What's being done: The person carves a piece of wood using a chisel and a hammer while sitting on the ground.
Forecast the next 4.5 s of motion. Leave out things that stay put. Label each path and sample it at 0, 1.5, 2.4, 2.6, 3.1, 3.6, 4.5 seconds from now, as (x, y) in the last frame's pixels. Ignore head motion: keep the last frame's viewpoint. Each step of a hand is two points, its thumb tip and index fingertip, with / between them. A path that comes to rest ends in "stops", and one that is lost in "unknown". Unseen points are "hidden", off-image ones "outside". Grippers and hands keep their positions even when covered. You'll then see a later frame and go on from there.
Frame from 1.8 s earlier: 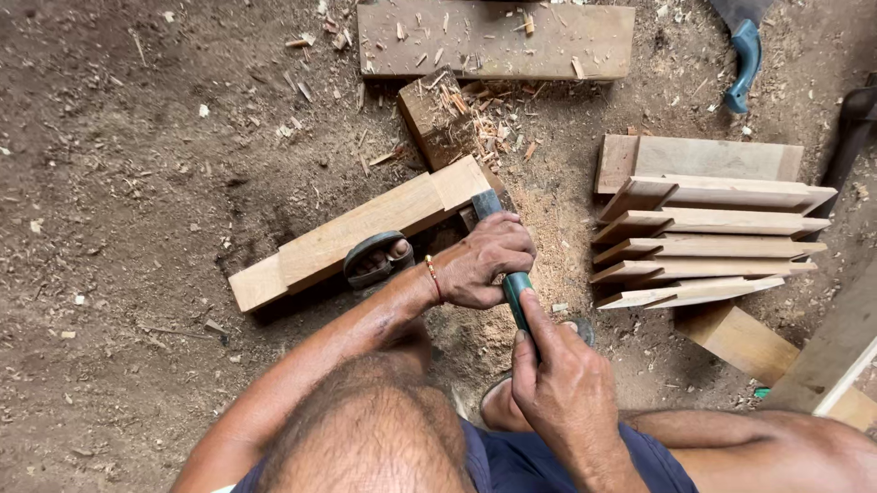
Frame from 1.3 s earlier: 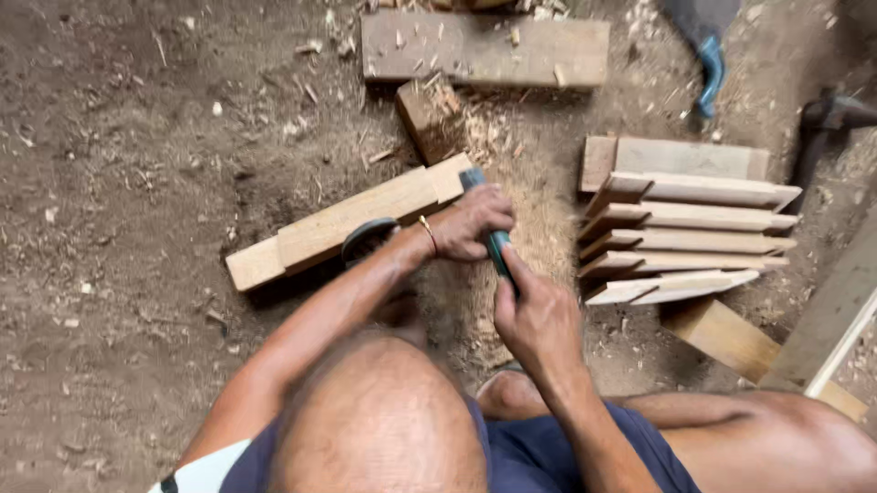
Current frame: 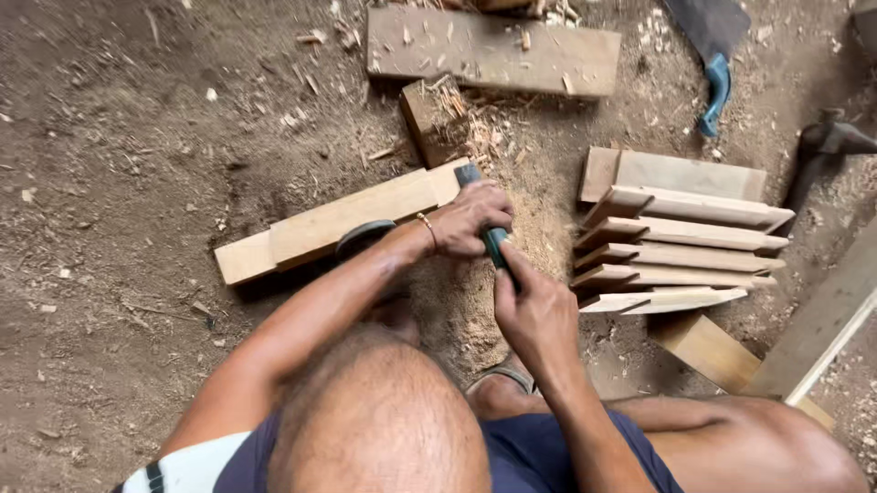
chisel with green handle: (489, 227) (545, 304) (540, 296) (527, 278) (512, 260) (506, 243) (490, 237)
light wooden piece with tenon ends: (345, 222) (354, 233) (357, 230) (364, 234) (347, 225) stops
left hand: (511, 269)/(508, 251) (407, 227)/(411, 181) (404, 215)/(410, 178) (421, 231)/(419, 178) (536, 297)/(526, 282) (528, 283)/(520, 267) (518, 273)/(508, 260)
right hand: (511, 292)/(512, 260) (555, 357)/(559, 321) (554, 362)/(566, 315) (537, 341)/(549, 299) (526, 316)/(531, 280) (520, 297)/(523, 264) (505, 287)/(507, 256)

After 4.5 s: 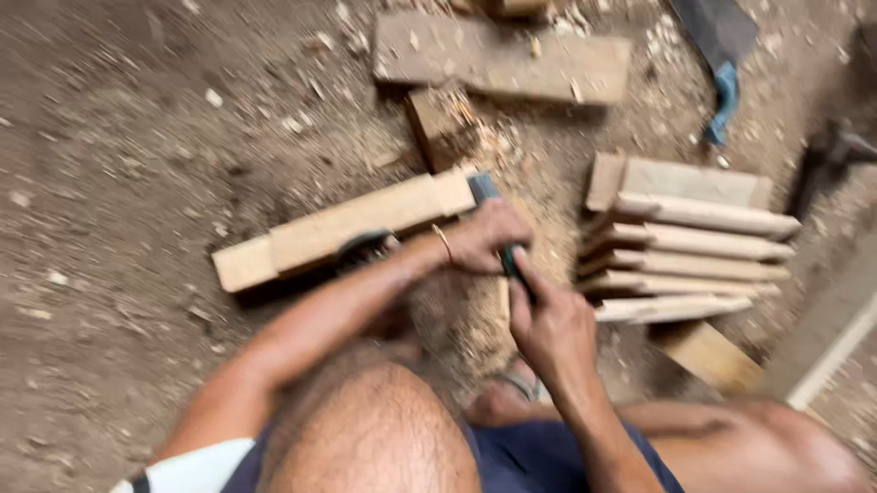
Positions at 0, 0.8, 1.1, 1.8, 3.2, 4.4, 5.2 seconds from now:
chisel with green handle: (502, 238) (509, 254) (491, 220) (521, 271) (516, 262) (495, 245) (496, 251)
left hand: (527, 276)/(518, 262) (517, 265)/(519, 250) (513, 264)/(505, 249) (536, 294)/(546, 282) (532, 295)/(531, 280) (518, 271)/(518, 267) (511, 291)/(516, 275)
right hand: (516, 292)/(519, 259) (515, 284)/(518, 251) (507, 278)/(510, 247) (545, 320)/(547, 289) (537, 314)/(541, 283) (523, 296)/(523, 268) (520, 305)/(523, 275)

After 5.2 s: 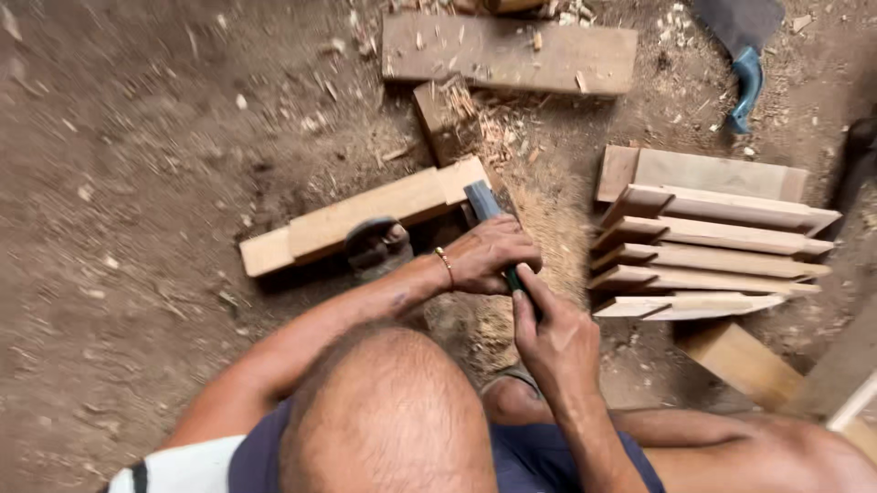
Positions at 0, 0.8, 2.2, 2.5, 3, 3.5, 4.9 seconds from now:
chisel with green handle: (504, 251) (508, 266) (493, 241) (473, 234) (480, 218) (490, 234) (514, 248)
left hand: (521, 292)/(525, 277) (532, 298)/(532, 284) (512, 277)/(512, 270) (505, 285)/(512, 260) (519, 287)/(518, 268) (520, 292)/(530, 280) (535, 276)/(533, 270)
right hand: (522, 300)/(527, 272) (518, 311)/(521, 283) (500, 288)/(503, 260) (497, 281)/(499, 251) (509, 280)/(510, 251) (510, 284)/(513, 257) (520, 282)/(523, 256)

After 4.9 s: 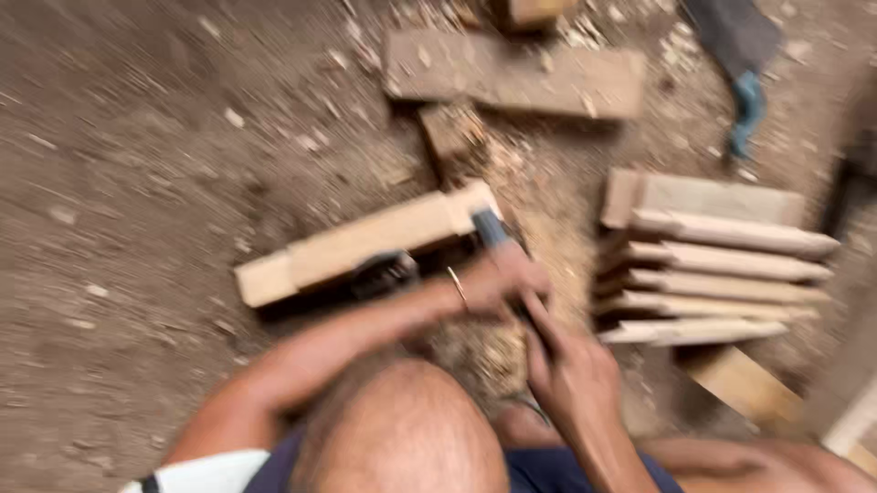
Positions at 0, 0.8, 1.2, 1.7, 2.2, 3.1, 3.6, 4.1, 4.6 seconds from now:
chisel with green handle: (515, 279) (507, 294) (500, 254) (501, 283) (508, 280) (501, 309) (496, 306) (500, 318) (500, 313)
left hand: (535, 305)/(533, 300) (528, 327)/(528, 316) (516, 314)/(528, 300) (532, 310)/(535, 300) (530, 308)/(531, 305) (525, 347)/(526, 337) stops
right hand: (523, 320)/(526, 291) (518, 345)/(519, 307) (522, 334)/(517, 296) (524, 331)/(524, 299) (521, 331)/(522, 296) (524, 370)/(525, 334) (515, 365)/(514, 329) (518, 373)/(518, 336) (519, 369)/(519, 335)

